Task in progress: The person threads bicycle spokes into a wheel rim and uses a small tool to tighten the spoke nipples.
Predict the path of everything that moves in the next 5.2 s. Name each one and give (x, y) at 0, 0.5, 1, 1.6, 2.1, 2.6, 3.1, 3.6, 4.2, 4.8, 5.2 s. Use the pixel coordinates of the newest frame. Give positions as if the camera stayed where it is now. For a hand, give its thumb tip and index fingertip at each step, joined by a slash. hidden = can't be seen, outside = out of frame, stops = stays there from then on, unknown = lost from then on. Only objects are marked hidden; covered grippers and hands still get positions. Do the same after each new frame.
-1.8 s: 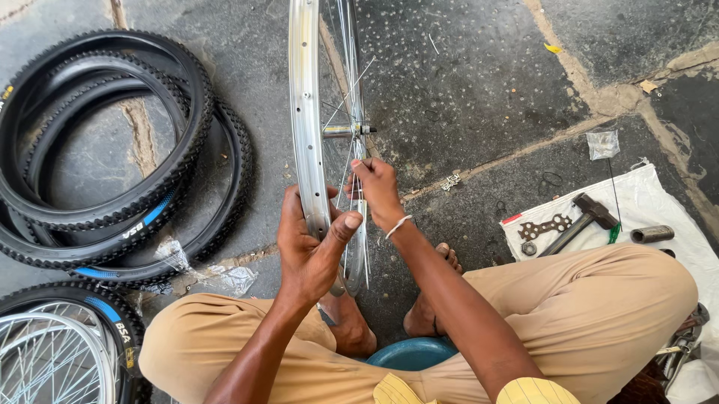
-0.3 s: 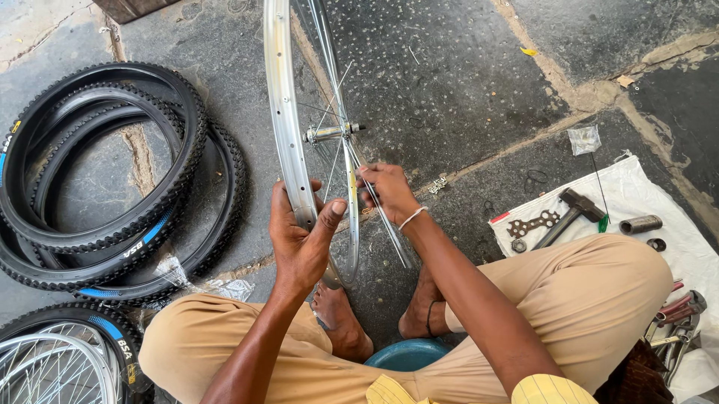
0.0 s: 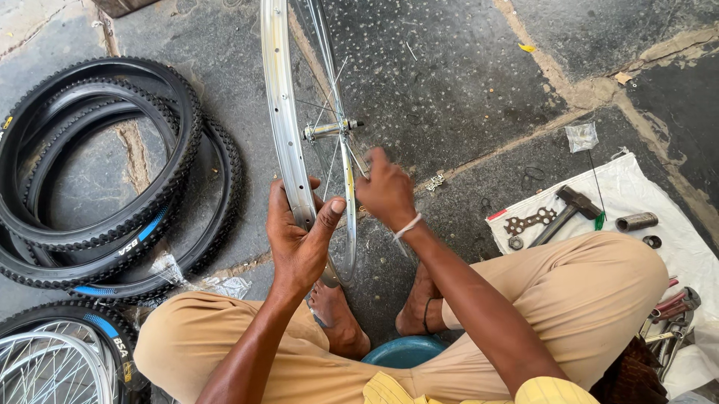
silver bicycle wheel rim with hub and spokes: (321, 130) (317, 133) (319, 143) (305, 153) (300, 162) (301, 165) (295, 173) (284, 177) (295, 181) (323, 163) (325, 170)
small metal spoke nipple: hidden hidden hidden hidden (397, 78) (377, 151) (307, 189) (318, 195) hidden hidden hidden
left hand: (342, 203)/(316, 183) (334, 207)/(308, 183) (335, 218)/(313, 213) (343, 206)/(314, 188) (338, 196)/(323, 177) (342, 184)/(331, 170) (352, 202)/(333, 178) (360, 212)/(339, 178) (267, 230)/(262, 200) (244, 251)/(249, 225) (242, 257)/(248, 228)
right hand: (360, 179)/(367, 157) (405, 140)/(403, 131) (445, 204)/(454, 201) (461, 187)/(467, 192) (402, 79)/(394, 76) (381, 148)/(373, 143) (318, 194)/(301, 176) (328, 197)/(311, 172) (294, 227)/(272, 214) (267, 253)/(242, 240) (265, 259)/(240, 247)

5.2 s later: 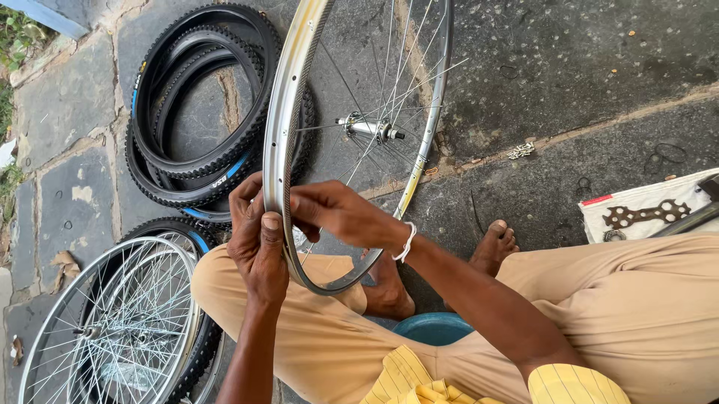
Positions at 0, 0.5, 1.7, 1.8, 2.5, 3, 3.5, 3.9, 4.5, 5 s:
silver bicycle wheel rim with hub and spokes: (367, 128) (359, 90) (367, 91) (356, 98) (330, 120) (341, 118) (357, 120) (374, 115) stops
small metal spoke nipple: hidden hidden hidden (503, 12) (365, 148) hidden hidden hidden hidden hidden
left hand: (268, 218)/(280, 186) (369, 185)/(330, 161) (414, 162)/(393, 150) (410, 157)/(388, 146) (408, 163)/(382, 142) (340, 162)/(334, 131) (295, 197)/(289, 166) (289, 202)/(284, 171) (284, 209)/(281, 176) (289, 209)/(283, 176)
right hand: (295, 220)/(271, 206) (483, 36)/(487, 32) (526, 65)/(519, 76) (513, 29)/(506, 24) (371, 153)/(357, 120) (371, 141)/(356, 137) (318, 189)/(294, 170) (308, 204)/(288, 190) (307, 203)/(285, 185) (312, 201)/(293, 197)

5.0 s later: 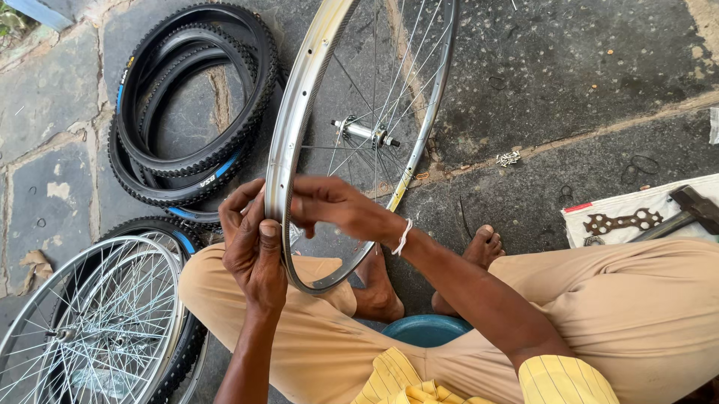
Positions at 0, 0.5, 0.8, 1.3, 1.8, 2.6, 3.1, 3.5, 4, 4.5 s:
silver bicycle wheel rim with hub and spokes: (362, 131) (364, 127) (362, 124) (358, 122) (366, 120) (373, 93) (349, 102) (385, 95) stops
left hand: (271, 227)/(267, 192) (264, 209)/(268, 175) (303, 192)/(295, 177) (298, 195)/(293, 160) (322, 183)/(303, 163) (342, 156)/(346, 145) (285, 31)/(318, 56) (378, 199)/(357, 160) (383, 194)/(361, 157) (381, 195)/(360, 154)
right hand: (295, 217)/(278, 213) (306, 188)/(313, 201) (326, 183)/(326, 196) (333, 176)/(328, 190) (340, 160)/(335, 171) (312, 49)/(322, 31) (309, 41)/(313, 18) (419, 137)/(419, 139) (406, 111)/(421, 110) (412, 124)/(414, 124)

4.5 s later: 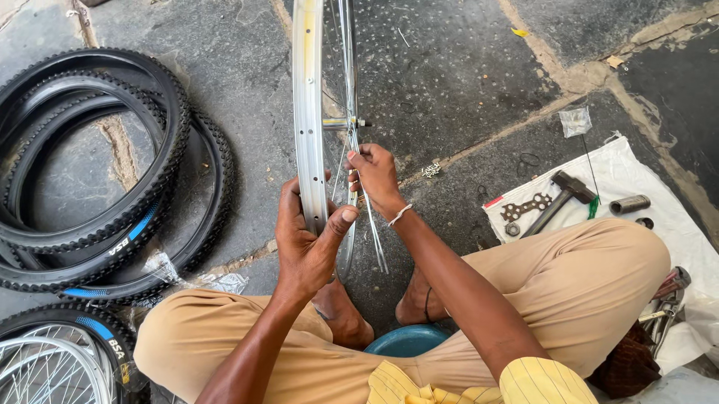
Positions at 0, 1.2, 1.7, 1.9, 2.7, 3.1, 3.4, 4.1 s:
silver bicycle wheel rim with hub and spokes: (331, 123) (333, 121) (322, 120) (301, 111) (309, 107) (303, 133) (274, 144) (307, 149)
small metal spoke nipple: hidden hidden hidden hidden hidden (322, 171) (292, 200) hidden
left hand: (355, 211)/(324, 178) (361, 209)/(329, 175) (330, 196)/(298, 169) (319, 198)/(279, 176) (350, 206)/(322, 174) (354, 207)/(329, 181) (340, 219)/(314, 170) (266, 207)/(277, 210)
right hand: (351, 153)/(352, 153) (354, 168)/(372, 137) (407, 124)/(404, 115) (459, 152)/(461, 152) (438, 156)/(442, 157) (337, 156)/(323, 140) (305, 197)/(278, 174) (300, 183)/(295, 197)

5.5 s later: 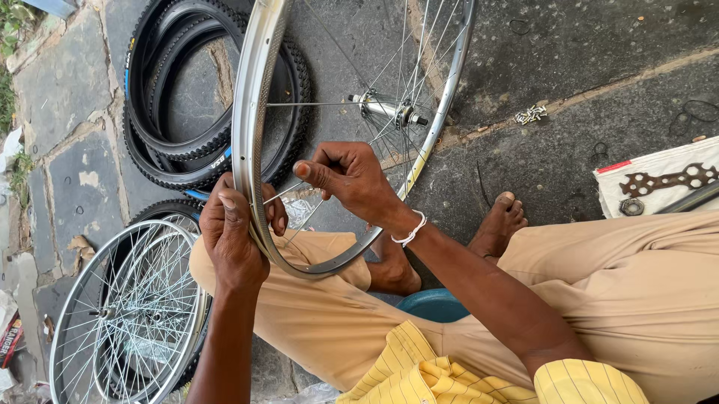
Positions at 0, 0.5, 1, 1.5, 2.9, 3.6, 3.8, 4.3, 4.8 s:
silver bicycle wheel rim with hub and spokes: (371, 107) (374, 105) (382, 104) (380, 104) (369, 99) (355, 49) (370, 7) outside (324, 29)
left hand: (223, 196)/(260, 193) (238, 198)/(256, 198) (259, 220)/(258, 206) (248, 219)/(246, 197) (260, 187)/(281, 167) (320, 196)/(301, 142) (338, 118)/(316, 78) (353, 121)/(320, 98) (372, 122)/(346, 77)
right hand: (303, 172)/(316, 186) (305, 172)/(319, 186) (312, 173)/(324, 191) (308, 171)/(320, 189) (310, 168)/(318, 187) (337, 40)/(346, 56) outside (562, 97)/(571, 84) (564, 63)/(575, 62)

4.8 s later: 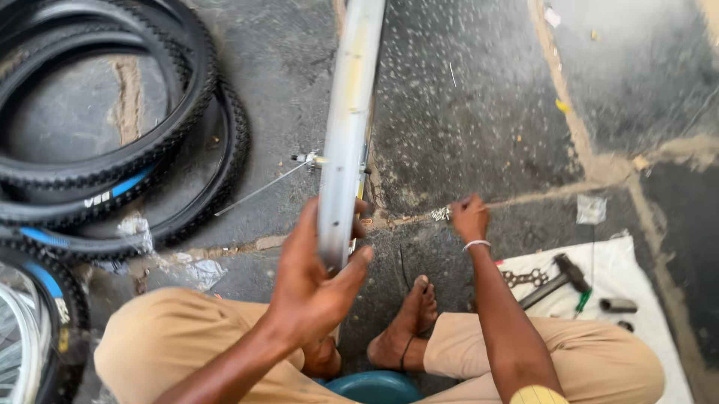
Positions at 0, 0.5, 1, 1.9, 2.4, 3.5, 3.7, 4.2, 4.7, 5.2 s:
silver bicycle wheel rim with hub and spokes: (343, 164) (344, 197) (330, 205) (318, 217) (334, 210) (342, 211) (344, 213) (345, 215) (340, 207) (379, 182)
left hand: (373, 253)/(353, 208) (387, 266)/(368, 229) (389, 271)/(375, 225) (286, 282)/(279, 238) (232, 304)/(231, 260) (233, 314)/(231, 262) (233, 309)/(229, 260) (229, 310)/(225, 262) (234, 318)/(229, 284) (359, 266)/(334, 224)
right hand: (458, 199)/(465, 199) (376, 249)/(361, 219) (373, 252)/(357, 209) (315, 268)/(289, 240) (252, 301)/(223, 273) (259, 298)/(229, 285) (249, 306)/(223, 290) (259, 294)/(236, 293) (295, 295)/(280, 260) (313, 211)/(319, 205)

